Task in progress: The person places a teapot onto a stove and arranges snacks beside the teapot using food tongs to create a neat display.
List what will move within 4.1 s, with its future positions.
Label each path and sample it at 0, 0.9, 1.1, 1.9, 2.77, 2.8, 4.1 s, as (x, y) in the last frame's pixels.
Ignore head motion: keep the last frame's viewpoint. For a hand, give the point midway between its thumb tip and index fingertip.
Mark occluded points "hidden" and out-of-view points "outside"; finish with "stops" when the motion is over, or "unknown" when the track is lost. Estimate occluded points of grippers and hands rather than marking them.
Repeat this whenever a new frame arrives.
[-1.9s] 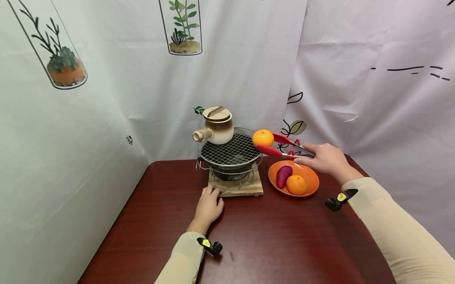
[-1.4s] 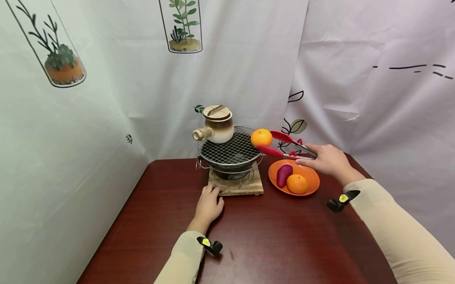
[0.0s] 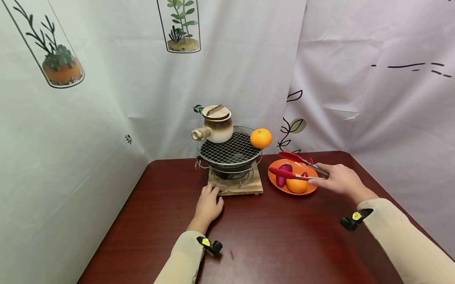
red-tipped metal tongs: (301, 169) (306, 181) (306, 181) (309, 183) (315, 186) stops
right hand: (312, 173) (319, 187) (320, 187) (322, 190) (327, 193) stops

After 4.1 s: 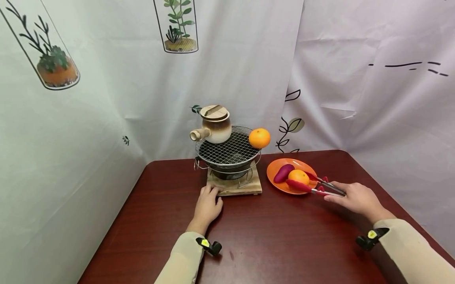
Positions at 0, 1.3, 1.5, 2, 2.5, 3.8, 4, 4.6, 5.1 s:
red-tipped metal tongs: (317, 185) (317, 181) (316, 177) (312, 166) (308, 157) (293, 155) (291, 155) (283, 151) (277, 147)
orange: (259, 138) (259, 138) (259, 138) (259, 138) (259, 138) (259, 138) (254, 138) (248, 137) (245, 136)
orange: (299, 179) (299, 175) (297, 171) (292, 160) (286, 151) (272, 150) (269, 150) (262, 147) (257, 145)
right hand: (329, 192) (329, 188) (329, 183) (324, 171) (321, 162) (306, 158) (303, 157) (293, 153) (288, 151)

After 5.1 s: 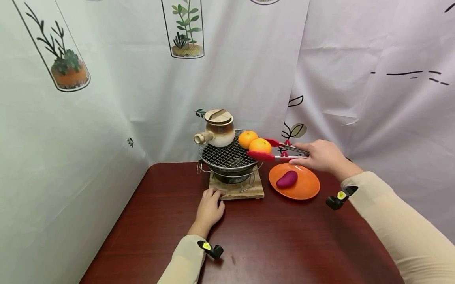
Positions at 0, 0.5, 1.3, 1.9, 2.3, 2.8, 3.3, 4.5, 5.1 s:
red-tipped metal tongs: (279, 151) (273, 152) (267, 150) (266, 151) (272, 151) (298, 154) (310, 166) (310, 179) (308, 178)
orange: (260, 148) (253, 150) (247, 148) stops
right hand: (290, 155) (283, 156) (276, 152) (274, 154) (283, 155) (310, 158) (320, 170) (319, 183) (318, 183)

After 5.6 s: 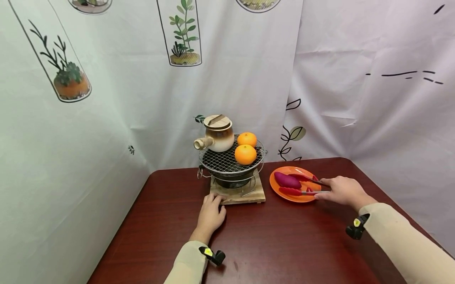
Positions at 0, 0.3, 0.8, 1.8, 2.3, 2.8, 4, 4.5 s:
red-tipped metal tongs: (308, 187) (308, 188) (308, 186) (309, 169) (309, 164) (306, 162) (300, 159) (294, 159)
purple sweet potato: (288, 181) (288, 181) (287, 177) (286, 159) (284, 153) (280, 152) (272, 149) (265, 149)
right hand: (318, 191) (317, 192) (317, 190) (319, 173) (320, 167) (318, 165) (313, 162) (306, 163)

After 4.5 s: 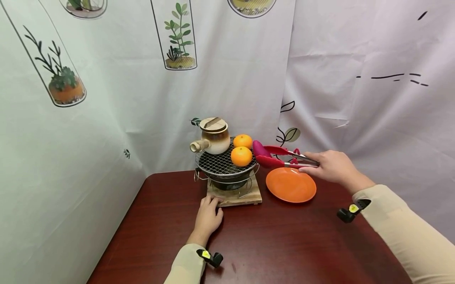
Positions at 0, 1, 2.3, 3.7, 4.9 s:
red-tipped metal tongs: (289, 159) (284, 159) (281, 162) (298, 222) (294, 196)
purple sweet potato: (261, 151) (255, 151) (271, 221) (271, 221) (263, 192)
right hand: (301, 163) (296, 163) (292, 166) (309, 228) (307, 200)

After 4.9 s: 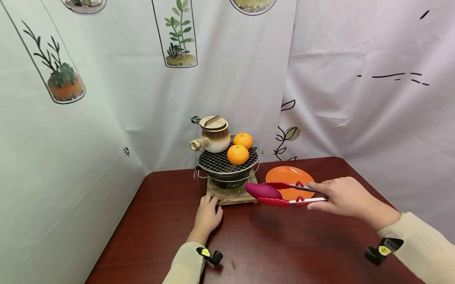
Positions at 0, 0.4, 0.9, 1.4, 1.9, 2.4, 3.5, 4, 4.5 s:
red-tipped metal tongs: (294, 195) (287, 185) (273, 172) (257, 165) (245, 164) (242, 165) (295, 139) (315, 150) (333, 164)
purple sweet potato: (263, 191) (254, 182) (242, 166) (228, 160) (219, 159) (217, 164) stops
right hand: (307, 199) (298, 188) (284, 176) (266, 170) (254, 167) (252, 169) (305, 149) (325, 160) (340, 176)

